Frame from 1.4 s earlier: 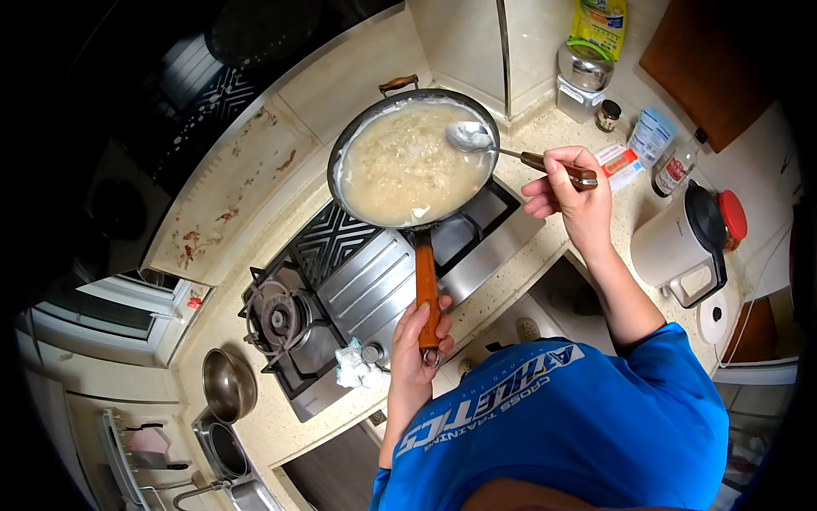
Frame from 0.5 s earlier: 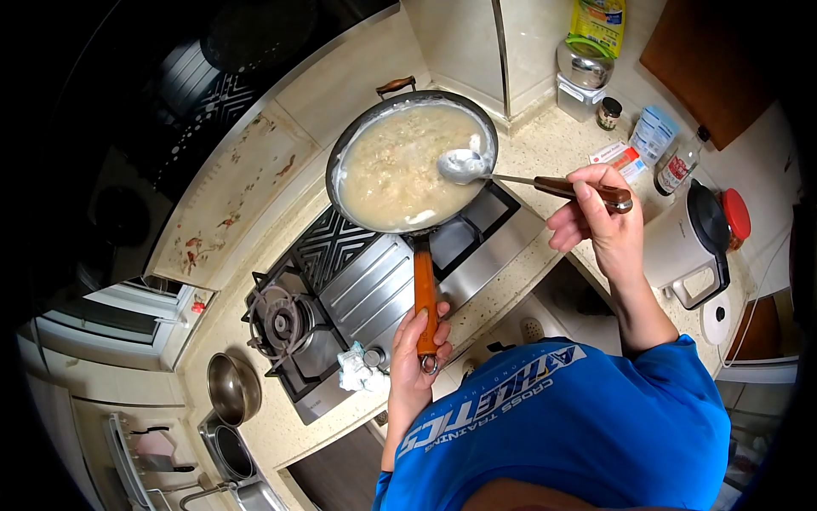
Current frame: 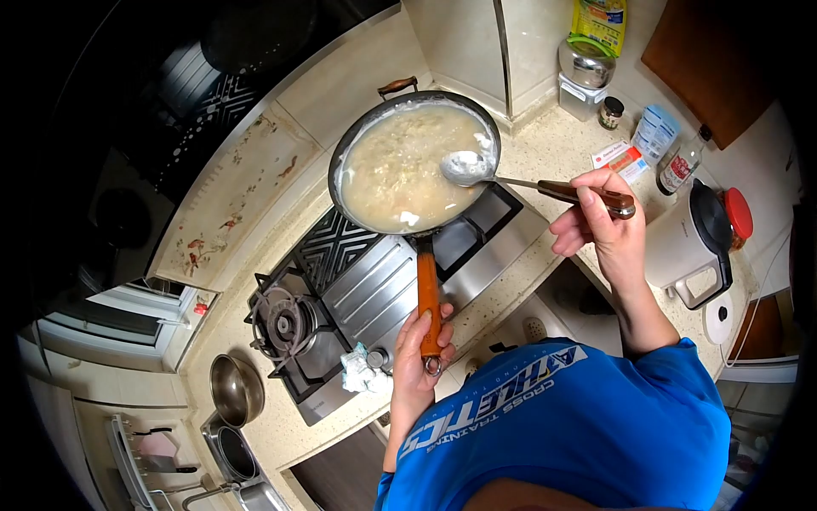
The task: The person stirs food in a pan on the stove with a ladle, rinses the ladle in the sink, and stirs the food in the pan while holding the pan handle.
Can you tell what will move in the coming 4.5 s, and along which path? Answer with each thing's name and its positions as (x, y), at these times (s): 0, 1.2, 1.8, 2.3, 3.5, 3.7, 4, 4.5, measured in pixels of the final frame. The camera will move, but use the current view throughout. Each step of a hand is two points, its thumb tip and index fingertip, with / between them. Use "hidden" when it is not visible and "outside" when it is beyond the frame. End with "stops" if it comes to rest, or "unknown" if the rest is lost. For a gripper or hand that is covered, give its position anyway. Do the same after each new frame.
steel ladle with wooden handle: (527, 184) (498, 116) (461, 97) (415, 107) (381, 199) (402, 209) (444, 200) (496, 183)
right hand: (585, 183)/(574, 182) (528, 103)/(525, 107) (484, 72)/(482, 78) (426, 89)/(428, 90) (418, 205)/(410, 202) (448, 225)/(443, 214) (509, 193)/(498, 191) (578, 189)/(566, 184)

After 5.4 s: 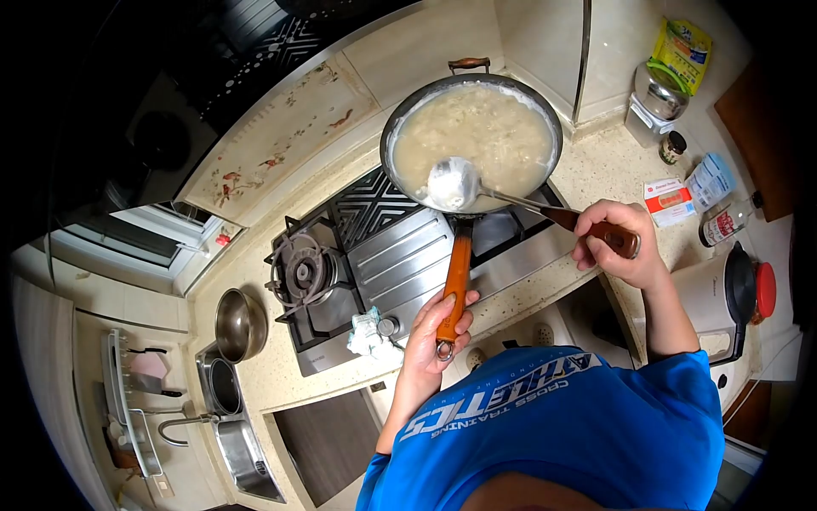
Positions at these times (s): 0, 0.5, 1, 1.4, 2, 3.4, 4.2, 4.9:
steel ladle with wooden handle: (527, 204) (505, 200) (482, 182) (460, 166) (439, 132) (609, 169) (598, 173) (592, 137)
right hand: (595, 238)/(584, 235) (563, 225)/(554, 217) (538, 185)/(526, 181) (504, 165)/(494, 164) (466, 117)/(458, 120) (692, 172)/(675, 166) (664, 185)/(651, 178) (647, 137)/(634, 136)

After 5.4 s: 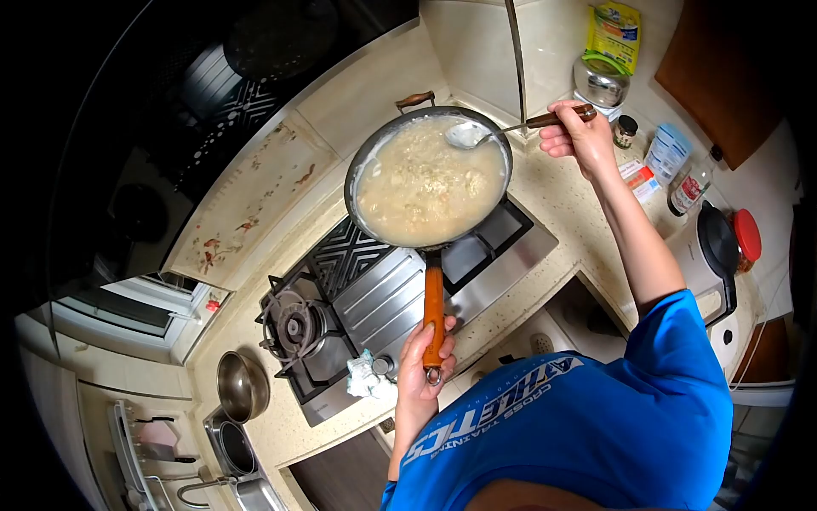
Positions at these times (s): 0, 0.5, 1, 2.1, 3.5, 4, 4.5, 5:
steel ladle with wooden handle: (516, 128) (512, 126) (541, 162) (515, 129) (422, 125) (385, 153) (378, 212) (460, 233)
right hand: (559, 104)/(550, 109) (556, 111)/(547, 112) (600, 163)/(590, 163) (560, 110)/(552, 114) (437, 100)/(438, 103) (395, 138)/(396, 139) (408, 197)/(402, 198) (519, 226)/(510, 224)

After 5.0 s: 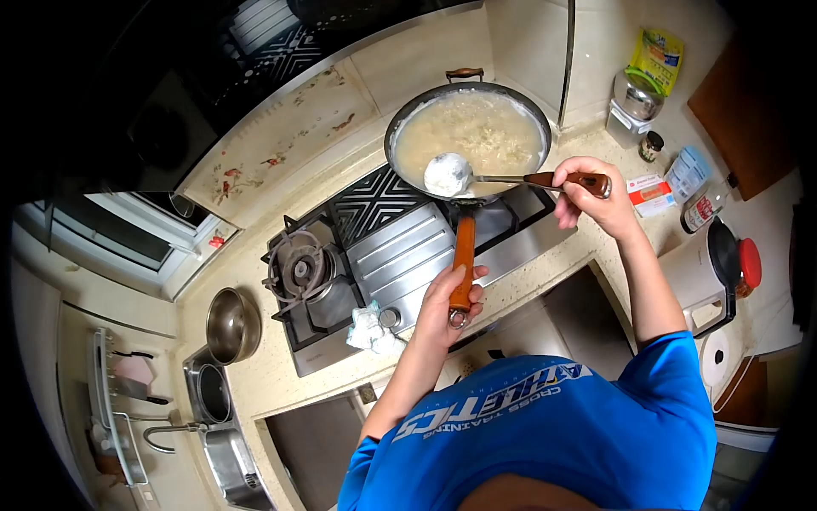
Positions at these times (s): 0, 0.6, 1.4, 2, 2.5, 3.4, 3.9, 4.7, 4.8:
steel ladle with wooden handle: (511, 179) (555, 161) (272, 299) (211, 466) (233, 470) (233, 483) stops
left hand: (459, 266)/(474, 261) (420, 323)/(443, 309) (364, 482)/(366, 471) outside outside outside/(250, 508) (265, 499)/(261, 496) stops
right hand: (565, 183)/(557, 180) (616, 145)/(602, 148) (277, 235)/(277, 239) (198, 449)/(200, 449) (239, 464)/(236, 466) (243, 482)/(238, 483) (250, 490)/(243, 489) stops

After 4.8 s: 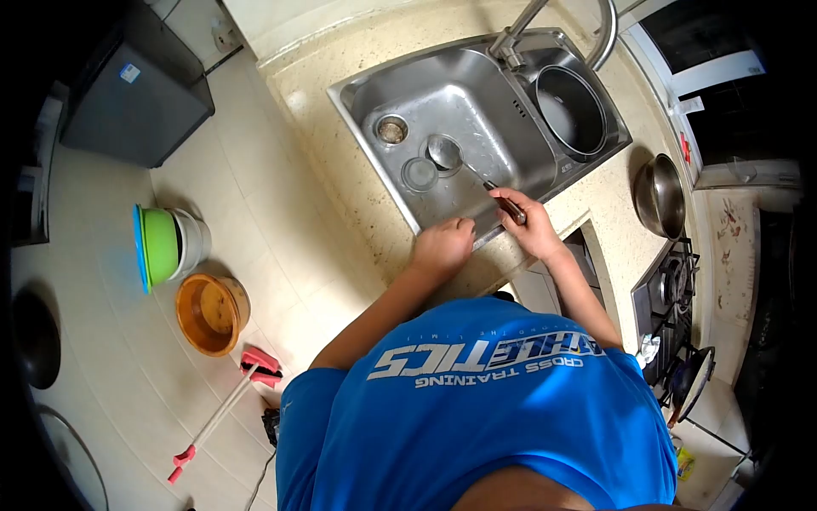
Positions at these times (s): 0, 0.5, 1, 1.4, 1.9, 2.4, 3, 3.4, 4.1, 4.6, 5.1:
steel ladle with wooden handle: (477, 174) (613, 149) (598, 147) (623, 145) (514, 189) (508, 202) (655, 361) (655, 450) (645, 489) (690, 443) (691, 426)
left hand: (472, 235)/(467, 231) (471, 232)/(467, 222) (470, 229)/(467, 222) (469, 226)/(467, 224) (471, 229)/(468, 221) (470, 230)/(468, 222) (488, 242)/(486, 223) (590, 373)/(596, 366) (613, 416)/(617, 411) (640, 406)/(644, 402) (650, 409)/(650, 404)
right hand: (501, 213)/(496, 193) (630, 176)/(628, 168) (607, 160)/(605, 152) (624, 186)/(626, 172) (533, 228)/(529, 212) (538, 246)/(535, 233) (656, 398)/(655, 387) (632, 490)/(637, 481) (629, 510)/(634, 504) (677, 455)/(680, 453) (681, 432)/(684, 431)

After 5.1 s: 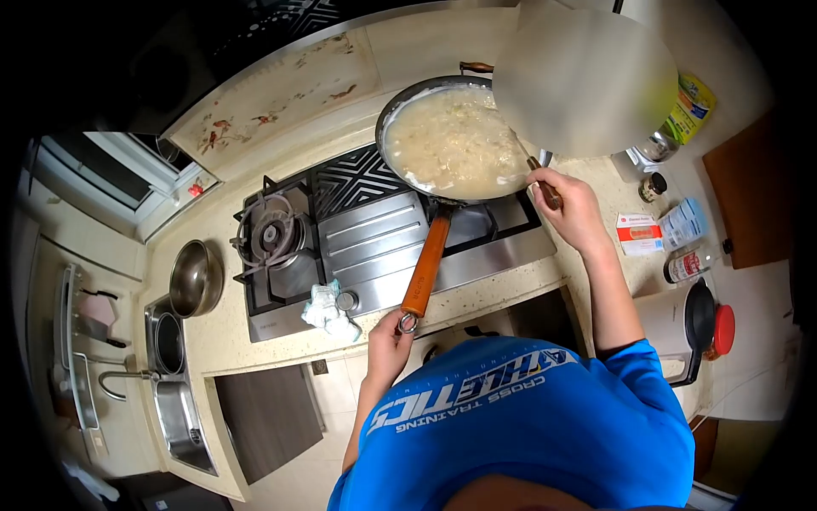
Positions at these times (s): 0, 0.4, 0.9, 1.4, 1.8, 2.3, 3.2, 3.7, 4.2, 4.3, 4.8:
steel ladle with wooden handle: (527, 156) (535, 170) (525, 172) (522, 169) (531, 147) (519, 122) (498, 156) (516, 164) (536, 138) (535, 128) (536, 149)
left hand: (413, 320)/(410, 312) (401, 298)/(414, 290) (395, 287)/(414, 269) (396, 286)/(415, 269) (408, 290)/(416, 263) stops
right hand: (538, 192)/(536, 180) (569, 175)/(561, 172) (590, 164)/(576, 164) (601, 166)/(586, 163) (593, 169)/(583, 162) (535, 155)/(528, 142) (546, 143)/(535, 142) (598, 161)/(583, 157) (592, 164)/(584, 152) (581, 161)/(575, 148) (557, 183)/(552, 171)

